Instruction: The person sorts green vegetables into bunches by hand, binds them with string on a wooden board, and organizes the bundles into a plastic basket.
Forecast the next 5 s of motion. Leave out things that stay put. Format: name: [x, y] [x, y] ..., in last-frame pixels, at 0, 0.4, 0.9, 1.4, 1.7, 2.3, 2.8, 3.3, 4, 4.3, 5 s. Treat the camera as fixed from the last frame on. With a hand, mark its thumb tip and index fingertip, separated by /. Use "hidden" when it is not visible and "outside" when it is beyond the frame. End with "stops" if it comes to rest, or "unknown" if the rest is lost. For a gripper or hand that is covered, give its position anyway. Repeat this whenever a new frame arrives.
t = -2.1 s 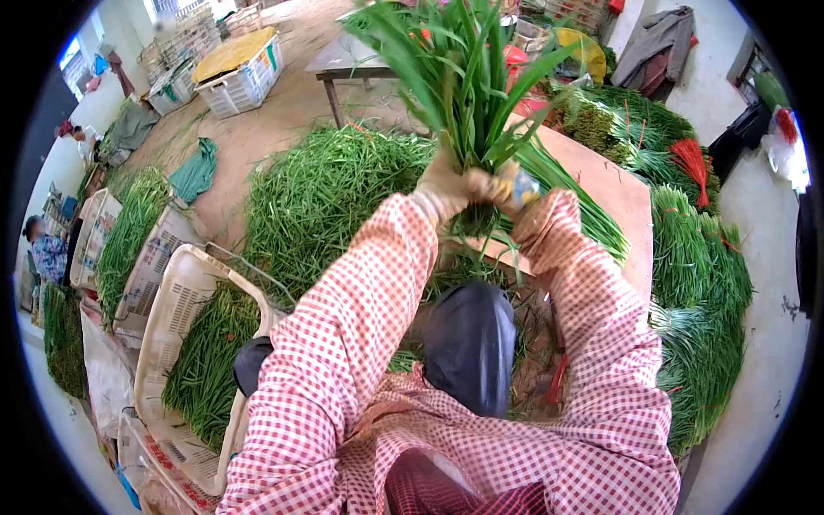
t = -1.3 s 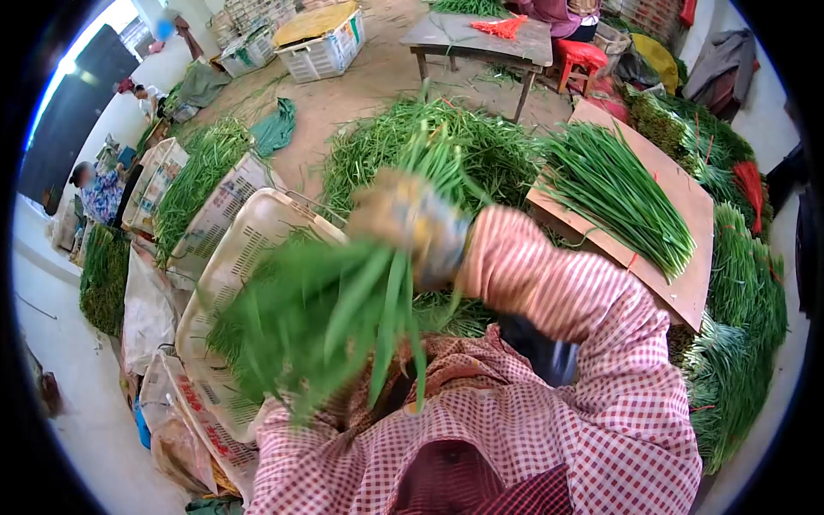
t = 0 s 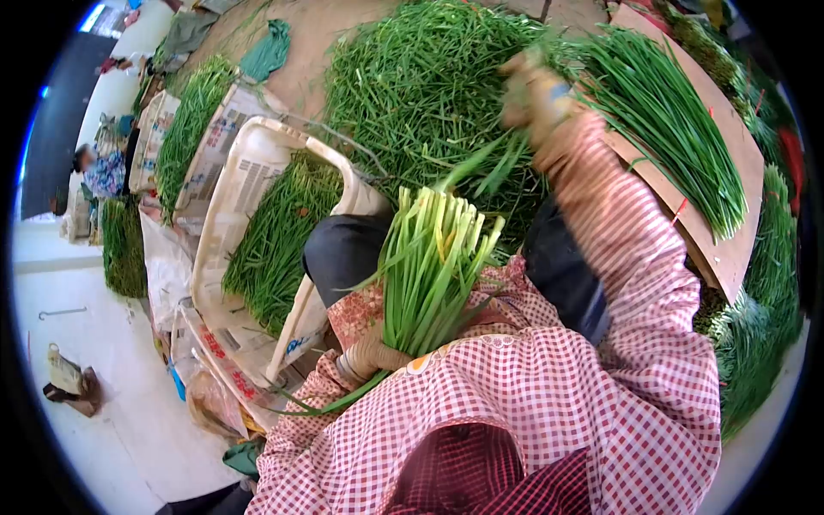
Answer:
bunch of green garlic chives: [422, 286] [410, 271] [417, 273] [420, 273] [426, 270] [435, 272] [445, 280] [456, 283] [456, 282] [424, 279] [427, 281]
small handful of chive scraps: hidden hidden hidden hidden [470, 195] [466, 179] [438, 218] [455, 166] [455, 124] [538, 93] [494, 166]
left hand: [422, 370]/[436, 319] [417, 345]/[427, 294] [425, 346]/[417, 293] [436, 341]/[408, 282] [441, 344]/[414, 278] [440, 344]/[415, 278] [443, 345]/[426, 276] [445, 349]/[431, 286] [431, 359]/[438, 291] [409, 345]/[416, 294] [413, 338]/[417, 297]
right hand: [523, 57]/[510, 72] [451, 252]/[455, 210] [462, 196]/[453, 186] [456, 240]/[456, 212] [462, 220]/[456, 175] [458, 179]/[455, 191] [445, 238]/[437, 217] [465, 174]/[459, 173] [449, 138]/[443, 150] [539, 111]/[525, 115] [485, 176]/[475, 167]

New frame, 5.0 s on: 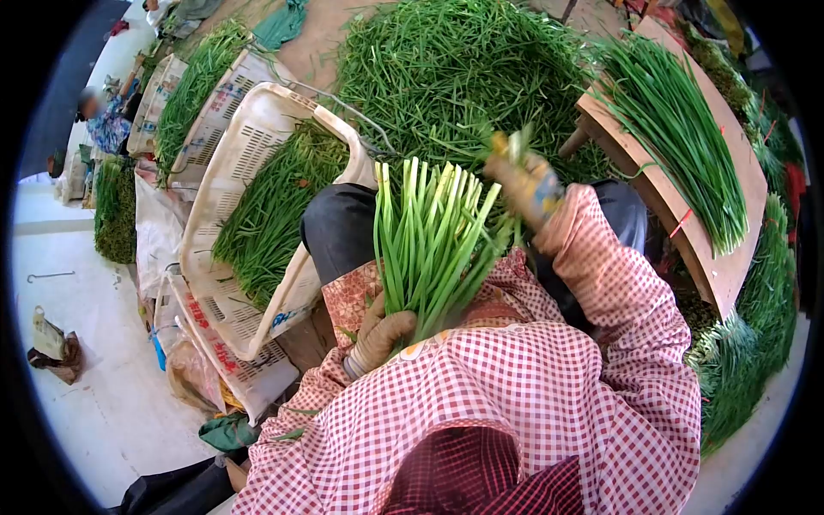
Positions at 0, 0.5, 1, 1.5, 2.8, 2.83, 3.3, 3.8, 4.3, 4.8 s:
bunch of green garlic chives: [427, 260] [411, 255] [417, 252] [411, 254] [433, 254] [433, 254] [445, 251] [450, 247] [456, 246] [435, 256]
small handful of chive scraps: [509, 148] [476, 195] [546, 124] [468, 188] [484, 131] [486, 124] [459, 150] stops
left hand: [408, 318]/[415, 276] [394, 304]/[411, 283] [403, 310]/[398, 273] [398, 303]/[397, 270] [423, 321]/[403, 272] [422, 322]/[403, 275] [419, 314]/[410, 269] [427, 303]/[423, 261] [435, 309]/[428, 264] [415, 319]/[409, 274]
right hand: [499, 157]/[488, 148] [472, 207]/[468, 218] [529, 125]/[520, 135] [453, 235]/[454, 197] [492, 150]/[489, 141] [496, 147]/[493, 140] [423, 168]/[422, 183] [429, 169]/[431, 169] [429, 156]/[427, 142] [468, 116]/[469, 109]

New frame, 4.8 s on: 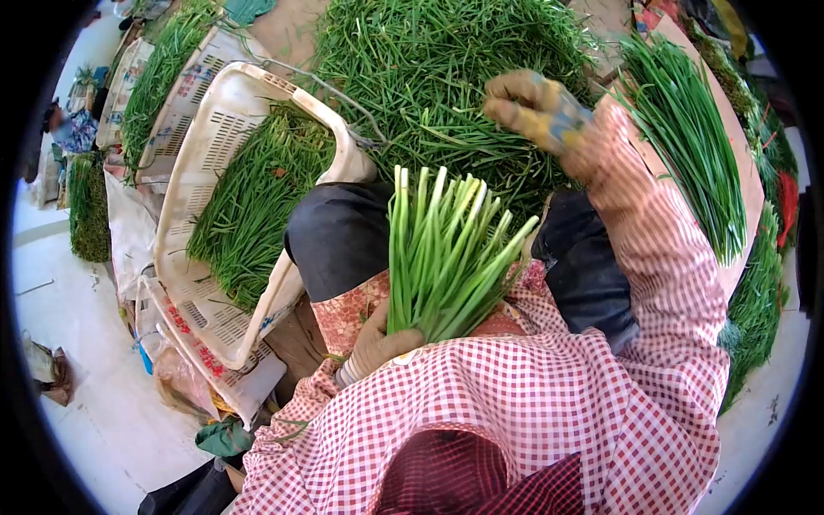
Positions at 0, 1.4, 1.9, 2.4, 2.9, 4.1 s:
bunch of green garlic chives: [440, 268] [444, 263] [441, 270] [470, 299] [463, 282] hidden
left hand: [423, 340]/[411, 287] [427, 333]/[403, 278] [408, 358]/[401, 285] [458, 367]/[438, 235] [486, 287]/[466, 202] [527, 382]/[561, 335]
right hand: [488, 113]/[487, 103] [499, 132]/[499, 112] [499, 178]/[444, 171] [530, 171]/[490, 173] [546, 170]/[484, 177] [444, 251]/[379, 213]

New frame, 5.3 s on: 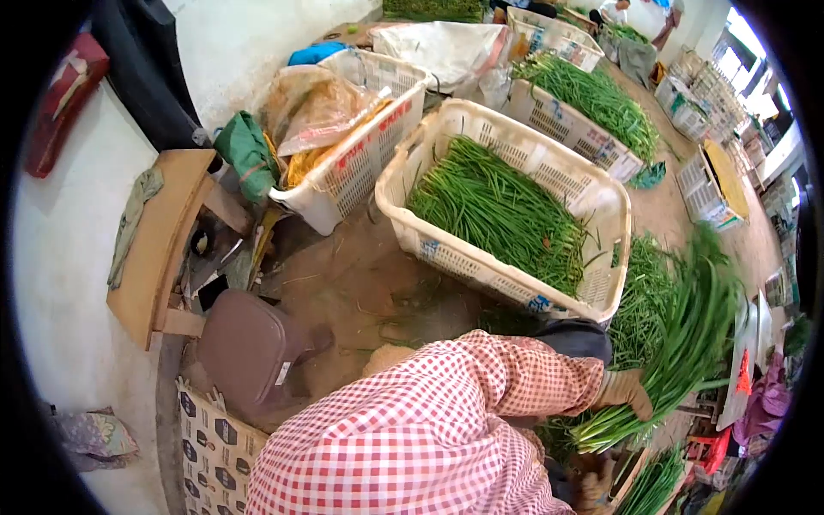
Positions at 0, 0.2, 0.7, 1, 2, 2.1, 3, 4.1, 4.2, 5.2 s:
bunch of green garlic chives: [669, 354] [687, 407] [718, 481] [710, 469] [656, 384] [654, 383] [669, 355] [677, 330] [677, 341] [664, 345]
left hand: [651, 380]/[649, 406] [627, 437]/[638, 437] [649, 502]/[674, 490] [683, 477]/[678, 492] [668, 372]/[673, 376] [665, 372]/[670, 377] [680, 342]/[682, 346] [690, 325]/[691, 324] [691, 333]/[693, 333] [672, 316]/[686, 323]
right hand: [587, 472]/[595, 447] [617, 460]/[630, 445] [691, 481]/[703, 477] [688, 475]/[696, 470] [685, 430]/[684, 421] [669, 443]/[671, 433] [646, 437]/[668, 410] [576, 464]/[581, 462] [621, 447]/[632, 442] [665, 411]/[659, 413]

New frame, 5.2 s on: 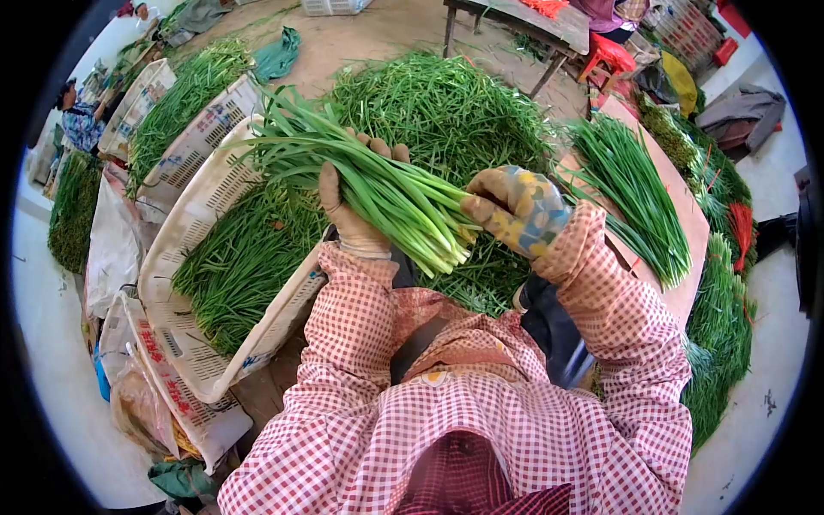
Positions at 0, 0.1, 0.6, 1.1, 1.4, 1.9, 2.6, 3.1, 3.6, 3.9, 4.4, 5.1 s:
bunch of green garlic chives: [367, 180] [370, 182] [397, 146] [428, 76] [423, 60] [443, 107] [484, 190] [489, 203] [516, 150] [528, 143] [484, 198] [529, 162]
left hand: [323, 165]/[353, 130] [328, 164]/[357, 132] [405, 150]/[433, 141] [468, 120]/[487, 101] [515, 165]/[515, 152] [572, 290]/[580, 264] [515, 237]/[504, 209] [528, 269]/[519, 253] [472, 311]/[475, 292] [545, 265]/[541, 251] [536, 247]/[533, 225] [425, 262]/[422, 256]
right hand: [468, 206]/[477, 200] [469, 211]/[478, 209] [481, 270]/[498, 172] [496, 207]/[512, 153] [524, 130]/[519, 88] [546, 178]/[534, 131] [545, 256]/[547, 200] [525, 255]/[536, 202] [586, 202]/[580, 162] [586, 200]/[585, 158] [533, 241]/[538, 196] [587, 201]/[587, 149]

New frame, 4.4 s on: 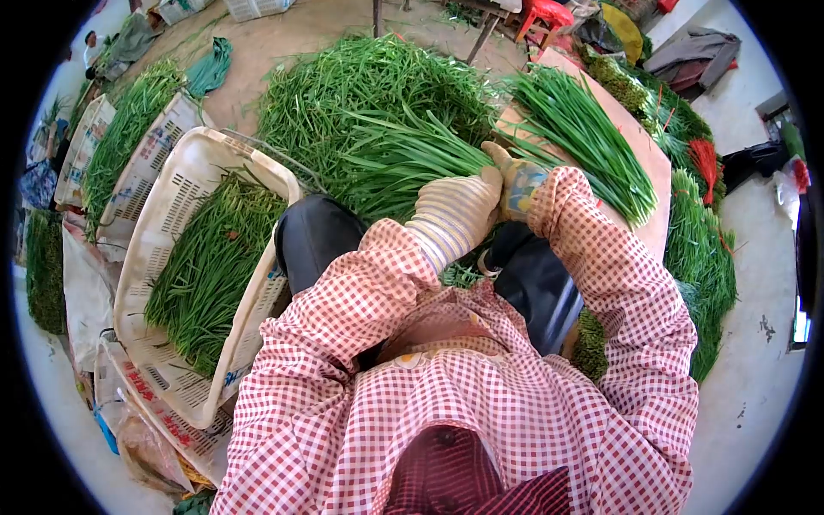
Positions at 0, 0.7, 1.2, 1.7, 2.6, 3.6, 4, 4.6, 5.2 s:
bunch of green garlic chives: [418, 161] [462, 117] [492, 162] [640, 144] [632, 138] [656, 153] stops
left hand: [487, 204]/[479, 182] [379, 241]/[376, 236] [453, 176]/[518, 171] [539, 80]/[553, 90] [612, 199]/[645, 169] [621, 141]/[616, 118] [629, 183]/[622, 171] [621, 184]/[621, 172] [632, 175]/[631, 169]
right hand: [486, 199]/[484, 154] [534, 150]/[527, 99] [544, 240]/[541, 186] [631, 220]/[638, 184] [631, 201]/[639, 179] [635, 206]/[645, 180] [639, 195]/[641, 184] [637, 201]/[640, 182] [641, 179]/[634, 183]

